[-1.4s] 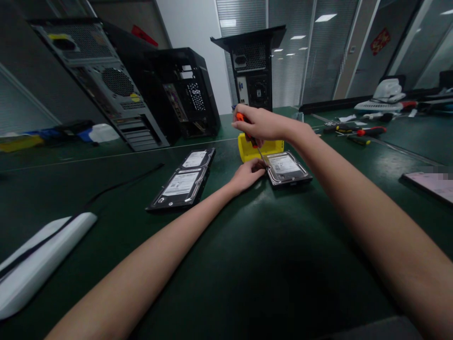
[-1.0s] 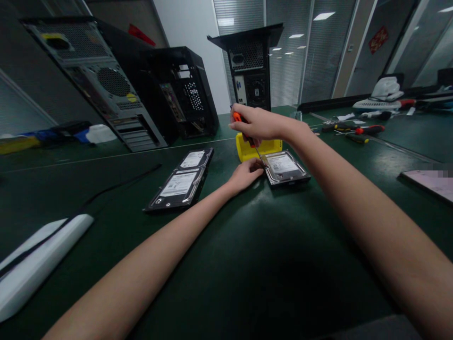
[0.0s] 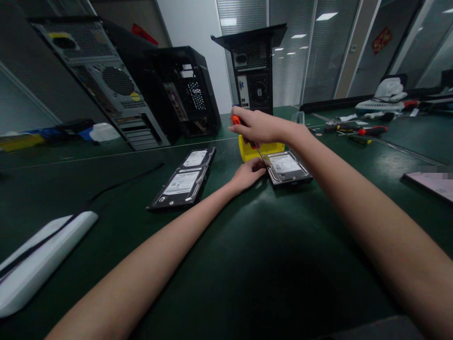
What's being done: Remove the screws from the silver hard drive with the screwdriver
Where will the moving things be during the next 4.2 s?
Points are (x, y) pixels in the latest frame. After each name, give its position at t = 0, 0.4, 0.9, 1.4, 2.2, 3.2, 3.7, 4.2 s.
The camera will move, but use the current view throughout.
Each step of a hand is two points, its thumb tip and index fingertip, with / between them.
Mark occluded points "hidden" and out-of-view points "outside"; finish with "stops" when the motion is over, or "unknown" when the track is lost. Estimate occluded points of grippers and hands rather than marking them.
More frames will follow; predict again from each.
orange and black screwdriver: (251, 143) (253, 139) (258, 134) (259, 134) (258, 135) (260, 134) (259, 135) (257, 137)
right hand: (231, 130)/(236, 127) (235, 127)/(240, 125) (245, 123)/(242, 115) (245, 121)/(246, 119) (246, 122)/(245, 118) (247, 121)/(246, 117) (247, 121)/(246, 117) (243, 124)/(241, 118)

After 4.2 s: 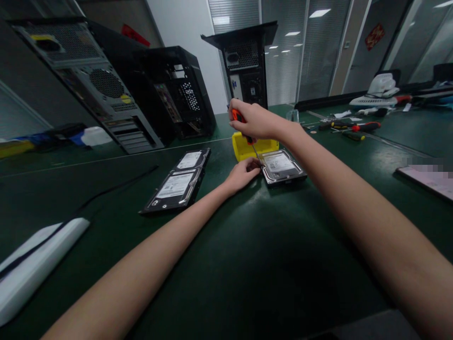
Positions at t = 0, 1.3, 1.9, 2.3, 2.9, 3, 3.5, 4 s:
orange and black screwdriver: (248, 138) (249, 138) (246, 140) (239, 148) (256, 131) (256, 130) (253, 132) (250, 130)
right hand: (234, 125)/(231, 120) (234, 126)/(234, 121) (230, 129)/(230, 123) (229, 136)/(222, 127) (242, 113)/(246, 113) (241, 113)/(246, 112) (239, 116)/(243, 116) (235, 112)/(240, 112)

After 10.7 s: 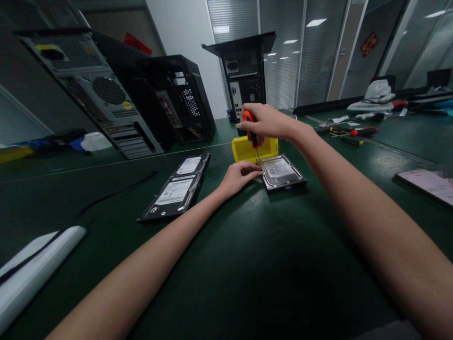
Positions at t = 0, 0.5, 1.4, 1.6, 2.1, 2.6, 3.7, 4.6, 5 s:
left hand: (261, 173)/(262, 171) (263, 171)/(263, 171) (260, 167)/(262, 169) (259, 167)/(261, 168) (261, 170)/(263, 170) (256, 162)/(261, 171) (260, 170)/(262, 172) stops
right hand: (239, 127)/(243, 125) (239, 127)/(243, 125) (238, 127)/(244, 125) (238, 126)/(245, 124) (240, 129)/(248, 123) (242, 115)/(250, 122) (239, 119)/(246, 127) (243, 119)/(245, 120) (241, 117)/(249, 123)

